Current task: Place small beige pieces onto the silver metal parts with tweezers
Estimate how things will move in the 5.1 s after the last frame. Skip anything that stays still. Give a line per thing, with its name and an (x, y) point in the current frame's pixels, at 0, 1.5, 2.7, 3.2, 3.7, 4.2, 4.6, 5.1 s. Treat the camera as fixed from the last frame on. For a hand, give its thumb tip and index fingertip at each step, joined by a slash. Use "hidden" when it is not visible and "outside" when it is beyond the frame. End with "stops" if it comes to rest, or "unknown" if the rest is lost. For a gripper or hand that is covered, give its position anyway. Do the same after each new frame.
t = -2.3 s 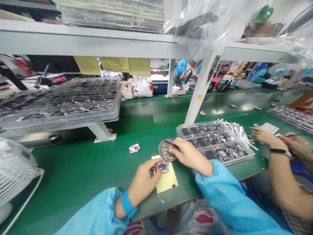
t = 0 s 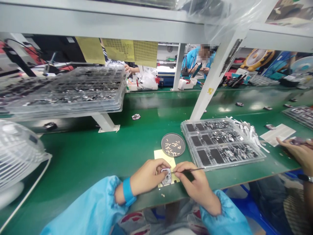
black tweezers: (189, 170) (188, 176) (219, 129) (223, 129) (184, 175) (186, 165) (191, 169) (184, 167)
silver and purple metal housing: (166, 176) (166, 176) (165, 170) (164, 175) (163, 183) (164, 179) (166, 170) (170, 167)
small dark screen with flex cable: hidden hidden hidden (224, 135) (170, 175) (173, 165) (176, 171) (170, 167)
left hand: (166, 174)/(171, 170) (165, 176)/(171, 171) (172, 170)/(170, 165) (173, 171)/(169, 173) (172, 166)/(169, 175) (172, 167)/(169, 172) (168, 165)/(169, 162) (169, 175)/(172, 162)
right hand: (178, 173)/(177, 171) (177, 180)/(176, 177) (216, 132)/(218, 133) (218, 129)/(217, 130) (176, 181)/(168, 173) (173, 166)/(174, 163) (180, 172)/(179, 172) (173, 169)/(175, 176)

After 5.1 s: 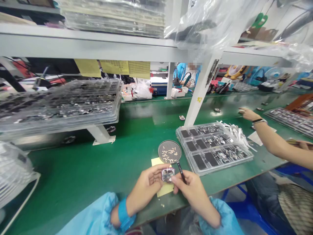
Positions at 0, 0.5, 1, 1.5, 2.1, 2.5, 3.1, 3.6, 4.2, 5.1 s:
black tweezers: (181, 173) (182, 170) (193, 176) (186, 176) (187, 176) (193, 171) (177, 170) (176, 168) (178, 169) (175, 174)
silver and purple metal housing: (168, 174) (167, 175) (164, 173) (165, 175) (165, 175) (165, 174) (165, 176) (164, 174) (162, 174) (160, 173)
left hand: (168, 182)/(170, 169) (169, 181)/(170, 169) (166, 171)/(167, 164) (166, 174)/(168, 167) (167, 174)/(168, 167) (168, 176)/(168, 166) (169, 177)/(169, 170) (165, 175)/(168, 170) (164, 174)/(167, 169) (162, 175)/(168, 168)
right hand: (171, 176)/(173, 183) (173, 173)/(176, 185) (189, 173)/(183, 184) (176, 179)/(175, 176) (175, 178)/(173, 178) (184, 172)/(181, 184) (166, 176)/(168, 169) (165, 171)/(167, 173) (169, 170)/(169, 166) (169, 175)/(167, 174)

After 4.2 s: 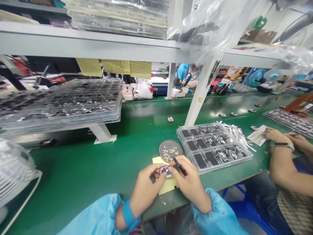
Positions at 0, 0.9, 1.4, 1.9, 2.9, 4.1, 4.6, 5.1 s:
black tweezers: (179, 167) (177, 173) (173, 148) (186, 179) (184, 178) hidden hidden (191, 175)
silver and purple metal housing: (165, 172) (163, 170) (152, 158) (128, 121) stops
silver and purple metal housing: (170, 119) (170, 119) (170, 119) (170, 119) (170, 119) (170, 119) (170, 119) (158, 116)
left hand: (165, 172)/(168, 168) (164, 173)/(169, 167) (150, 157)/(150, 152) (138, 131)/(132, 127) unknown
right hand: (171, 168)/(170, 164) (171, 174)/(168, 173) (173, 149)/(172, 150) (183, 177)/(188, 194) (180, 182)/(194, 192) unknown

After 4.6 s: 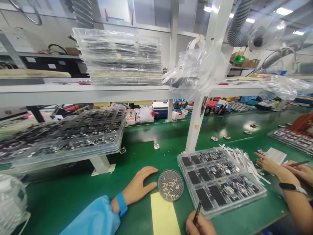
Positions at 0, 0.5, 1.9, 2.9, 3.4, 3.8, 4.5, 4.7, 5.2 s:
black tweezers: hidden (195, 221) (197, 217) (197, 218) (191, 220) (220, 187) (209, 154) (208, 154) (194, 209)
silver and purple metal housing: (156, 146) (156, 146) (165, 218) (164, 215) (163, 215) (166, 211) (164, 223) (163, 222) (164, 214)
small dark screen with flex cable: hidden hidden hidden hidden hidden hidden hidden (211, 160) (178, 212)
left hand: (156, 181)/(158, 170) (160, 148)/(158, 143) (171, 215)/(173, 211) (171, 211)/(174, 208) (168, 207)/(174, 204) (169, 213)/(171, 198) (171, 209)/(169, 209) (167, 203)/(170, 205) (168, 212)/(171, 201)

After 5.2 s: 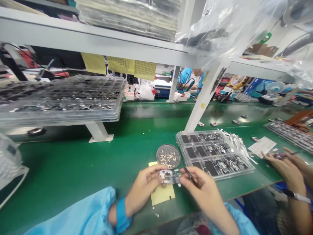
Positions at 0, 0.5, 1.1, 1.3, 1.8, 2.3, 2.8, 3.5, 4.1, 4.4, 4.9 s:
black tweezers: (190, 176) (183, 178) (184, 179) (185, 179) (182, 179) (180, 177) (179, 178) (187, 182) (173, 173) (184, 155) (208, 188)
silver and purple metal housing: (166, 176) (167, 177) (167, 179) (168, 179) (167, 180) (168, 180) (168, 181) (166, 181) (161, 176) (154, 161) (132, 130)
small dark screen with flex cable: (175, 178) (168, 178) (168, 178) (169, 179) (169, 179) (168, 180) hidden hidden hidden hidden hidden
left hand: (166, 177)/(168, 169) (166, 182)/(168, 169) (168, 182)/(170, 169) (169, 184)/(171, 169) (171, 186)/(171, 171) (171, 186)/(171, 173) (170, 184)/(173, 180) (167, 183)/(171, 181) (164, 177)/(167, 175) (153, 159)/(155, 153) (163, 125)/(160, 119)
right hand: (181, 178)/(182, 172) (173, 177)/(178, 179) (172, 179)/(177, 179) (173, 179)/(178, 180) (171, 181)/(176, 181) (168, 179)/(170, 175) (167, 180)/(171, 183) (175, 181)/(173, 179) (169, 171)/(170, 173) (181, 155)/(178, 158) (208, 184)/(196, 194)

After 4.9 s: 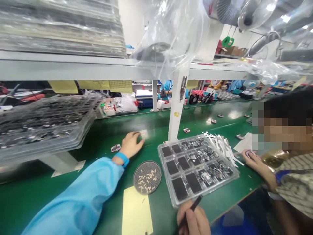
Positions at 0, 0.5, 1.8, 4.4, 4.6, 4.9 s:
black tweezers: (190, 213) hidden (167, 218) (196, 152) (186, 177) (153, 227)
silver and purple metal housing: hidden (163, 134) (133, 220) hidden hidden (130, 220)
small dark screen with flex cable: hidden hidden hidden (192, 161) (173, 186) (133, 232)
left hand: (143, 139)/(140, 133) (166, 138)/(164, 132) (136, 216)/(143, 209) unknown

